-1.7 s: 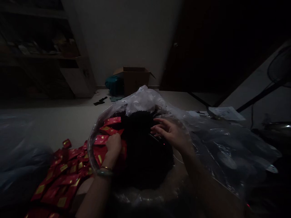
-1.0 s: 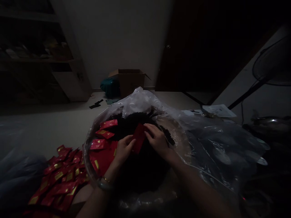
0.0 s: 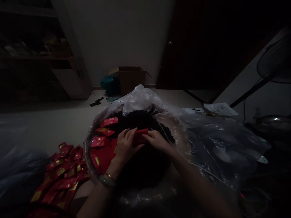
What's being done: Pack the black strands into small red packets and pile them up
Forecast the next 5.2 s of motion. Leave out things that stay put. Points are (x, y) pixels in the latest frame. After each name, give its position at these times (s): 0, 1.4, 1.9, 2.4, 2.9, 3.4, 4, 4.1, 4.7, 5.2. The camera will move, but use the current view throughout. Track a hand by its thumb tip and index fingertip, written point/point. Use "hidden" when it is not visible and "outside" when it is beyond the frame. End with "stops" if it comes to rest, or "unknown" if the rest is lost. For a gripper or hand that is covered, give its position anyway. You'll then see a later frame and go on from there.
small red packet: (140, 135) (130, 135) (131, 135) (134, 138) (131, 136) (132, 136) (134, 137) (134, 140) (139, 139) (141, 141)
left hand: (140, 142)/(138, 131) (134, 137)/(129, 130) (136, 138)/(130, 131) (140, 141)/(136, 133) (137, 137)/(130, 130) (137, 139)/(132, 131) (139, 141)/(134, 132) (139, 143)/(135, 132) (145, 145)/(145, 142) (146, 150)/(144, 144)
right hand: (142, 135)/(141, 140) (146, 150)/(137, 140) (147, 137)/(143, 134) (142, 135)/(139, 122) (142, 151)/(137, 137) (149, 131)/(145, 128) (140, 140)/(136, 136) (138, 145)/(135, 142) (143, 138)/(142, 138) (150, 125)/(147, 125)

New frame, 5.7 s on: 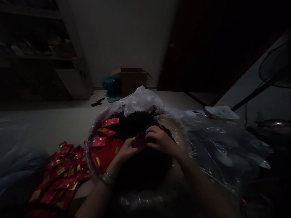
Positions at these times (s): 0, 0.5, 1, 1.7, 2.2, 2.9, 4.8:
small red packet: (140, 141) (140, 145) (142, 149) (143, 146) (142, 146) (142, 144) (136, 144)
left hand: (146, 148)/(145, 143) (146, 147)/(145, 138) (142, 140)/(141, 137) (142, 147)/(140, 146) (141, 145)/(141, 146) (139, 140)/(136, 130) (144, 142)/(141, 139)
right hand: (144, 145)/(142, 142) (142, 149)/(145, 151) (143, 142)/(146, 142) (148, 146)/(150, 146) (145, 144)/(142, 143) (144, 138)/(144, 129) (158, 143)/(158, 135)

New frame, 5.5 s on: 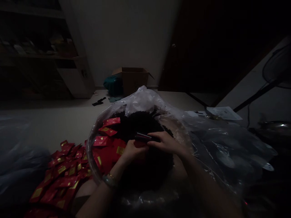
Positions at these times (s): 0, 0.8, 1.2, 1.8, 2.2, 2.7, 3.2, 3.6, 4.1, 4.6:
small red packet: (141, 148) (142, 149) (142, 149) (140, 153) (138, 156) (138, 156) (138, 157) (138, 157) (139, 153) (142, 152)
black handheld heat sealer: (146, 137) (146, 137) (146, 137) (144, 138) (143, 140) (142, 140) (143, 140) (143, 140) (153, 130) (154, 134)
left hand: (150, 148)/(148, 143) (150, 152)/(148, 148) (150, 152)/(149, 145) (142, 137)/(142, 135) (141, 136)/(142, 138) (141, 137)/(142, 138) (140, 137)/(142, 138) (141, 137)/(142, 138) (144, 139)/(143, 139) (140, 136)/(140, 144)
right hand: (147, 143)/(144, 136) (148, 140)/(145, 138) (149, 142)/(145, 139) (147, 142)/(144, 140) (144, 142)/(143, 143) (143, 142)/(143, 144) (143, 142)/(143, 144) (143, 142)/(143, 144) (150, 131)/(150, 130) (144, 136)/(142, 136)

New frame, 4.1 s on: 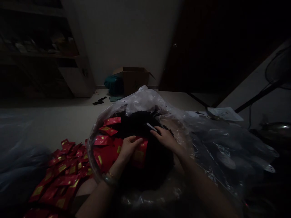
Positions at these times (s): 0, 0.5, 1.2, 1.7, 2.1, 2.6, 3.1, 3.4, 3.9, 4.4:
small red packet: (140, 153) (143, 152) (79, 116) hidden hidden hidden hidden hidden hidden hidden
black handheld heat sealer: (154, 130) (155, 134) (157, 141) (157, 141) (157, 141) (157, 141) (157, 141) (157, 141) hidden hidden
small red packet: hidden hidden (117, 152) (119, 151) (122, 137) (130, 137) (125, 143) (124, 141) (139, 146) (139, 148)
left hand: (144, 139)/(144, 138) (141, 136)/(141, 143) (126, 143)/(125, 140) (119, 140)/(121, 136) (121, 129)/(119, 125) (126, 131)/(124, 124) (121, 130)/(122, 128) (123, 128)/(122, 125) (141, 139)/(142, 140) (140, 138)/(142, 139)
right hand: (151, 131)/(150, 129) (145, 136)/(143, 136) (159, 130)/(154, 119) (150, 138)/(145, 134) (142, 144)/(139, 139) (138, 145)/(135, 136) (130, 153)/(129, 143) (134, 149)/(131, 139) (145, 136)/(140, 131) (146, 136)/(140, 131)

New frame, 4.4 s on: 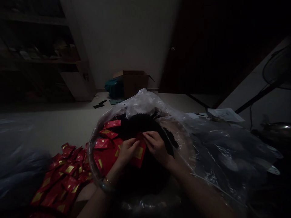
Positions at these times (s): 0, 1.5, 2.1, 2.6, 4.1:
small red packet: (139, 151) (143, 142) (144, 141) (143, 142) (135, 139)
left hand: (140, 141)/(142, 141) (139, 141)/(141, 139) (143, 146)/(143, 138) (143, 147)/(142, 136) (137, 142)/(134, 134)
right hand: (145, 139)/(140, 134) (142, 143)/(143, 151) (142, 139)/(140, 145) (142, 141)/(136, 146) (153, 168)/(145, 139)

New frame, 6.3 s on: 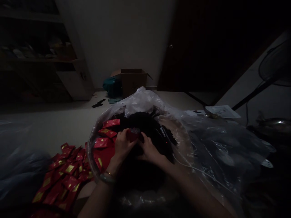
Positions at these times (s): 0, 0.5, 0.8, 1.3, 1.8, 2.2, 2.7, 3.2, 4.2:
small red packet: (133, 135) (135, 136) (138, 139) (138, 140) (138, 141) (138, 141) (133, 138) (133, 137) (136, 139)
left hand: (135, 138)/(130, 130) (136, 140)/(132, 131) (139, 144)/(136, 133) (138, 144)/(137, 134) (139, 146)/(138, 135) (138, 146)/(138, 136) (138, 138)/(132, 131) (137, 138)/(131, 130) (138, 143)/(136, 132)
right hand: (138, 157)/(134, 140) (147, 140)/(145, 135) (149, 130)/(150, 125) (145, 138)/(140, 132) (147, 141)/(141, 138) (143, 142)/(135, 133) (147, 144)/(145, 131) (145, 151)/(139, 146) (139, 145)/(136, 144)

